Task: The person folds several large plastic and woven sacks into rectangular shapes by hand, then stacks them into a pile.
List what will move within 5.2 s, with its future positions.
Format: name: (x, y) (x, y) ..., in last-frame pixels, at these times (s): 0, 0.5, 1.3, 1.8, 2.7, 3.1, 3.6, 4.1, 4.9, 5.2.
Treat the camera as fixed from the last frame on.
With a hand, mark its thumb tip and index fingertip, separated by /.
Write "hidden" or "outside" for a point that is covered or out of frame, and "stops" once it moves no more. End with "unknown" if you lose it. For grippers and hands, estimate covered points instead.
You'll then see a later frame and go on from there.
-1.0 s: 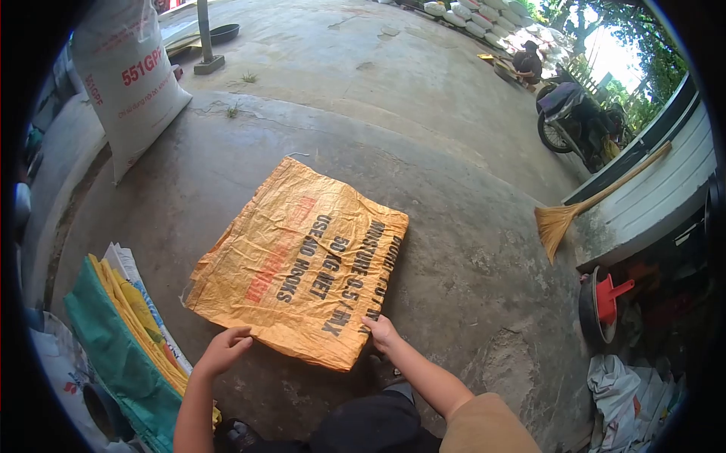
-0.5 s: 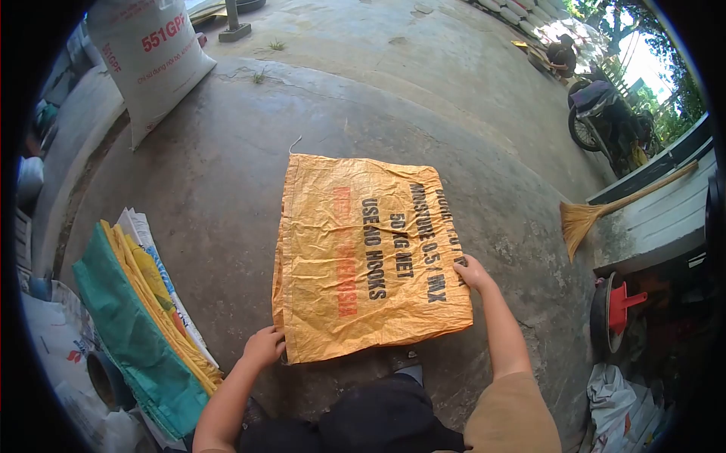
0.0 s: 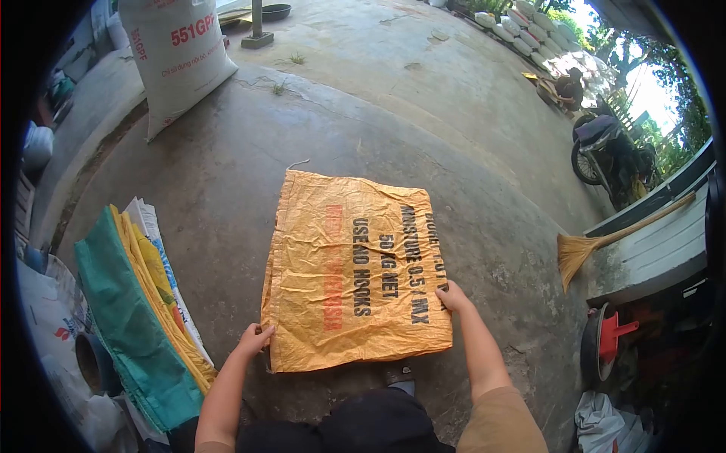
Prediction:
orange woven sack with black lettering: (356, 272) (360, 267) (328, 276) (293, 277) (313, 262) (320, 260) (333, 264) (303, 270) (317, 291) (327, 324)
left hand: (272, 328)/(265, 329) (272, 333)/(269, 329) (249, 288)/(265, 288) (218, 300)/(219, 293) (315, 312)/(314, 290) (278, 300)/(273, 292) (314, 322)/(303, 320) (263, 326)/(240, 304) (274, 360)/(262, 321) (260, 374)/(261, 331)
right hand: (436, 289)/(440, 283) (445, 269)/(445, 266) (252, 325)/(256, 318) (314, 328)/(311, 307) (346, 281)/(337, 281) (362, 261)/(359, 260) (375, 276)/(383, 274) (340, 297)/(341, 300) (279, 322)/(271, 301) (306, 308)/(302, 283)

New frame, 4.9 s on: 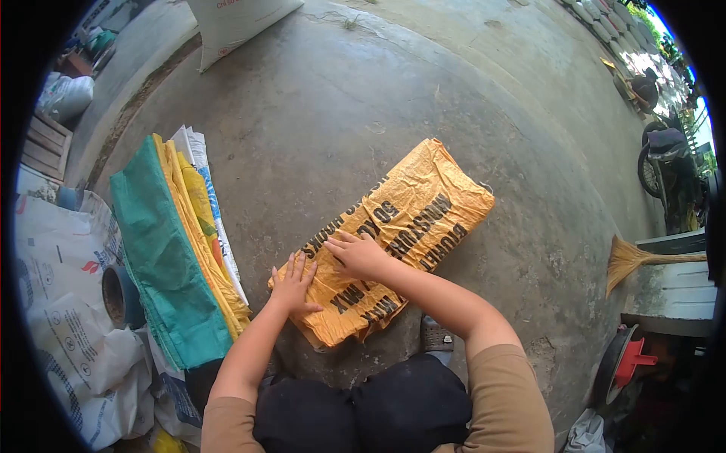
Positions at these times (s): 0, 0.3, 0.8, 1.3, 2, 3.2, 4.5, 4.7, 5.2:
orange woven sack with black lettering: (383, 240) (385, 278) (379, 277) (385, 276) (386, 256) (356, 238) (168, 258) stops
left hand: (320, 310)/(315, 264) (302, 323)/(312, 275) unknown
right hand: (337, 270)/(331, 245) (367, 256)/(367, 228) (409, 236)/(416, 213) (435, 281)/(444, 254) (449, 264)/(461, 261) (401, 200)/(401, 188) (474, 358)/(476, 342) (468, 403)/(471, 384) (462, 401)/(485, 376)

